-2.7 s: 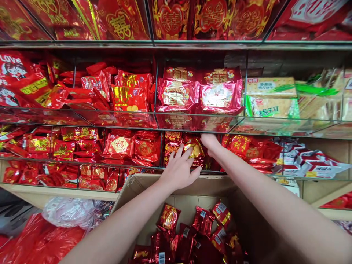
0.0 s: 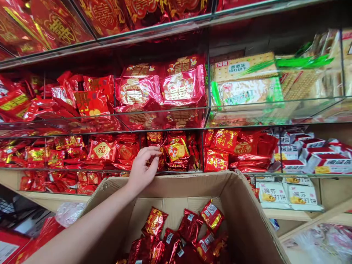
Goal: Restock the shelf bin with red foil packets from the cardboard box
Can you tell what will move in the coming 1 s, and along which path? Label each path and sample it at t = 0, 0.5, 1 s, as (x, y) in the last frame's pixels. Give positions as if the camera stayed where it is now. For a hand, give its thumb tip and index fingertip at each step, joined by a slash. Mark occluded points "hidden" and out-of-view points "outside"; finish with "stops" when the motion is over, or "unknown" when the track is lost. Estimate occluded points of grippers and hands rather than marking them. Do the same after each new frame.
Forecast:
left hand: (158, 157)/(162, 155) (160, 160)/(166, 158) (157, 168)/(165, 167)

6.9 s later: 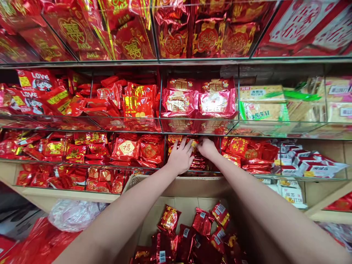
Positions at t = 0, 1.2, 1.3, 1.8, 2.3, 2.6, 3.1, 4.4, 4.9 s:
dark red foil packet with barcode: (202, 221) (202, 221) (202, 221) (202, 221) (202, 221) (202, 223) (202, 227) (195, 231) (191, 226)
left hand: (194, 157)/(195, 148) (191, 155)/(190, 142) (191, 155)/(190, 142) (193, 157)/(193, 144) (194, 159)/(194, 146) (192, 157)/(193, 144) (192, 158)/(193, 145) (194, 160)/(195, 146) (195, 161)/(197, 145)
right hand: (198, 144)/(198, 141) (198, 146)/(198, 148) (197, 148)/(199, 148) (195, 152)/(199, 146) (205, 211)/(206, 214) (212, 230)/(203, 211) (213, 248)/(202, 216) (218, 227)/(209, 231) (216, 234)/(206, 235)

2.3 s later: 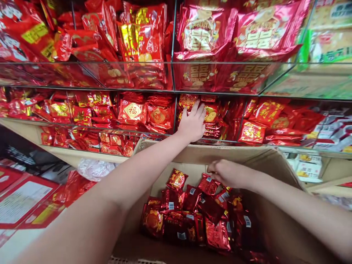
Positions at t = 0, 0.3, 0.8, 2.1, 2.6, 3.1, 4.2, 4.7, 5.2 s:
red foil packet with yellow biscuit picture: hidden hidden hidden hidden hidden hidden (209, 192) (210, 189) (211, 114)
dark red foil packet with barcode: (208, 184) (206, 185) (205, 188) (199, 190) (196, 186) (197, 179) stops
left hand: (205, 125)/(207, 110) (203, 123)/(205, 109) (203, 124)/(205, 110) (205, 126)/(208, 111) (206, 128)/(211, 110) (205, 127)/(210, 112) (203, 125)/(206, 111) (203, 121)/(208, 109) (201, 113)/(202, 106)
right hand: (212, 175)/(212, 177) (215, 190)/(207, 175) (214, 203)/(205, 179) (222, 188)/(212, 191) (219, 193)/(209, 194) (226, 190)/(220, 189) (217, 189)/(204, 190) (215, 188)/(207, 180) (212, 116)/(224, 118)

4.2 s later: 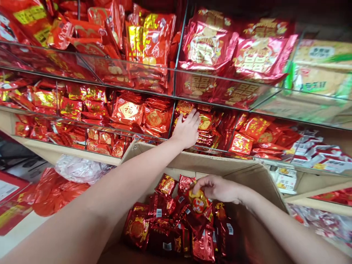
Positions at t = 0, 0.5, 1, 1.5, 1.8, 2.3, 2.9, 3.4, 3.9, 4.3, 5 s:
red foil packet with yellow biscuit picture: (199, 199) (200, 196) (206, 122) stops
red foil packet with yellow biscuit picture: (208, 208) (208, 208) (208, 208) (208, 208) (208, 208) hidden hidden (183, 205) (219, 137) (215, 134) (211, 155)
left hand: (198, 132)/(202, 119) (198, 128)/(204, 117) (197, 120)/(199, 113) (201, 131)/(205, 117) (203, 128)/(209, 117) (202, 129)/(210, 119) (197, 130)/(206, 118) (197, 129)/(204, 116) (197, 129)/(200, 114) (196, 128)/(200, 114) (197, 126)/(202, 112)
right hand: (207, 197)/(194, 196) (205, 196)/(197, 186) (207, 124)/(219, 127) (208, 129)/(215, 120) (205, 127)/(213, 120) (195, 219)/(191, 202) (192, 231)/(188, 232) (190, 214)/(185, 209) (223, 148)/(226, 135) (219, 140)/(221, 132) (218, 157)/(214, 150)

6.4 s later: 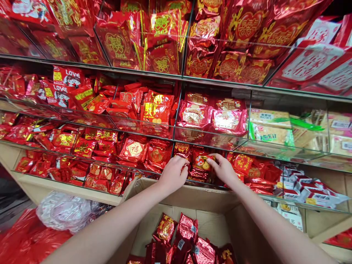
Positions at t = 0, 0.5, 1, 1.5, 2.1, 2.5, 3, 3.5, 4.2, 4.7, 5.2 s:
red foil packet with yellow biscuit picture: hidden hidden hidden (226, 173) (225, 175) (204, 193) (199, 201) (197, 198) (203, 162) (205, 165) (204, 166)
left hand: (187, 166)/(191, 164) (200, 178)/(201, 166) (201, 180)/(199, 167) (203, 164)/(203, 163) (202, 167)/(211, 161) (194, 171)/(193, 178) (187, 181)/(188, 192) (183, 176)/(188, 182) (198, 165)/(200, 158) (200, 167)/(202, 156) (200, 173)/(209, 166)
right hand: (207, 158)/(207, 157) (208, 160)/(207, 156) (210, 151)/(210, 152) (238, 175)/(241, 177) (238, 174)/(238, 180) (214, 179)/(212, 185) (209, 187)/(208, 198) (209, 187)/(206, 195) (207, 166)/(210, 166) (210, 171)/(213, 163) (218, 173)/(217, 174)

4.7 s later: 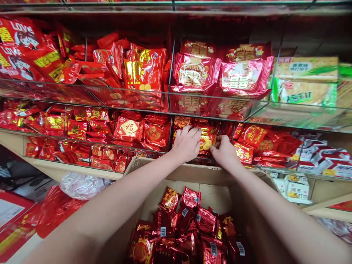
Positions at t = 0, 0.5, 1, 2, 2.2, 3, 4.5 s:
dark red foil packet with gold emblem: (206, 221) (206, 221) (204, 219) (207, 186) (202, 188) (192, 174) (199, 191)
left hand: (200, 143)/(203, 131) (200, 150)/(210, 141) (170, 224)/(169, 218) (201, 171)/(198, 177) (196, 170)/(189, 170) (196, 188)/(189, 150) (193, 203)/(199, 176)
right hand: (211, 147)/(215, 138) (221, 149)/(219, 149) (207, 237)/(199, 208) (215, 171)/(212, 171) (210, 174)/(207, 174) (201, 194)/(206, 173) (206, 201)/(205, 183)

